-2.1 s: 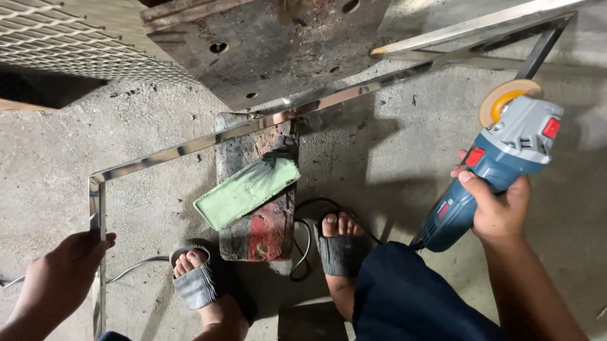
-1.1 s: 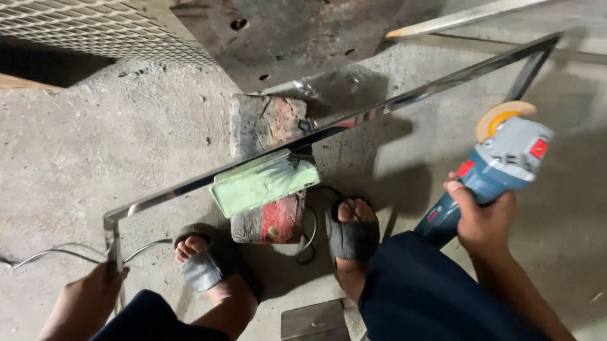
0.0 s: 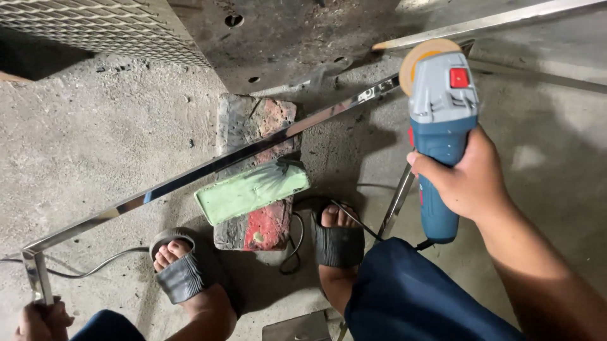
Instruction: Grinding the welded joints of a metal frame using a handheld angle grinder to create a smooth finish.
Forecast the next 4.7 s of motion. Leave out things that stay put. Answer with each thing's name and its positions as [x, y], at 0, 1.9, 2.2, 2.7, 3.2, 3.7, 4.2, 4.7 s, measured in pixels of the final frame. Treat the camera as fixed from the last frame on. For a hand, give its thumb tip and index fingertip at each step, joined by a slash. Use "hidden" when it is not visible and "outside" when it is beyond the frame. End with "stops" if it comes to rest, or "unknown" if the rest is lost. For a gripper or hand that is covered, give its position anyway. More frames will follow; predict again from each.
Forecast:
blue and grey angle grinder: [441, 140] [408, 153] [401, 153] [395, 165] [396, 158] [394, 159] [382, 158] [379, 156]
left hand: [204, 253]/[191, 247] [13, 297]/[5, 301] unknown
right hand: [414, 156]/[435, 138] [383, 166]/[388, 146] [379, 168]/[383, 146] [376, 183]/[389, 151] [376, 172]/[385, 148] [368, 175]/[396, 158] [359, 172]/[383, 152] [355, 175]/[380, 159]

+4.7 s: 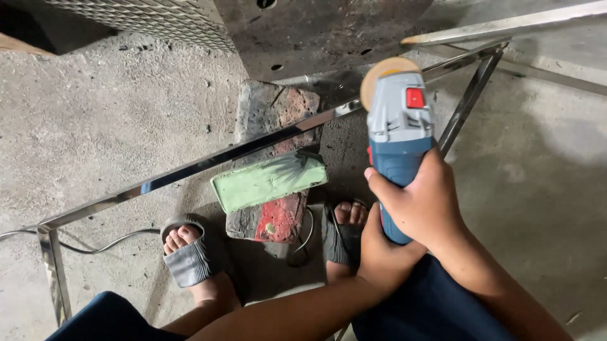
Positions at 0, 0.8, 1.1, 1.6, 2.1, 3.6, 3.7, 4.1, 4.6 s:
blue and grey angle grinder: [399, 154] [391, 161] [398, 158] [390, 163] [395, 163] [406, 147] [395, 152] [383, 152] [378, 150]
left hand: [427, 234]/[404, 203] [419, 234]/[398, 200] [421, 234]/[401, 203] [418, 235]/[396, 199] [418, 236]/[398, 202] [428, 227]/[409, 196] [425, 228]/[405, 196] [418, 225]/[394, 195] [415, 222]/[389, 198]
right hand: [373, 172]/[400, 158] [365, 178]/[393, 156] [371, 175]/[390, 155] [365, 179]/[388, 157] [367, 182]/[391, 161] [376, 166]/[410, 155] [370, 170]/[403, 155] [360, 172]/[394, 156] [355, 169]/[389, 153]

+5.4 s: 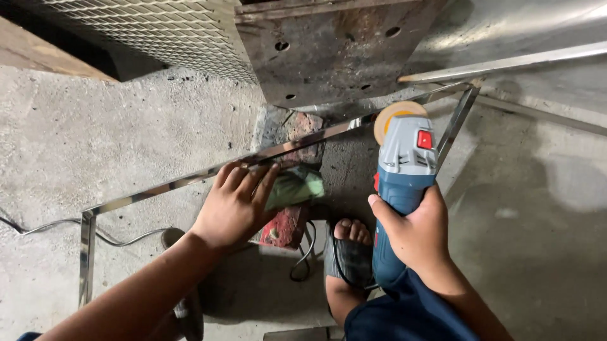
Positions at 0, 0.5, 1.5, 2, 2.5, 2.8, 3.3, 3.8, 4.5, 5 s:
blue and grey angle grinder: [403, 189] [394, 187] [371, 179] [362, 176] [351, 177] [356, 175] [351, 182] [341, 179] [338, 182] [318, 195]
green polishing compound bar: [277, 189] [258, 228] stops
left hand: [278, 205]/[278, 165] [326, 265]/[320, 214] [359, 237]/[345, 196] [356, 234]/[340, 199] [353, 236]/[332, 210] [353, 235]/[334, 208] [347, 239]/[329, 203] [341, 235]/[320, 209] [338, 237]/[316, 212] [325, 241]/[304, 221]
right hand: [375, 195]/[404, 180] [361, 194]/[393, 178] [356, 178]/[377, 173] [348, 176]/[368, 169] [336, 177]/[358, 171] [339, 172]/[361, 169] [336, 181]/[360, 179] [326, 179]/[352, 176] [322, 184]/[348, 176] [301, 202]/[331, 195]

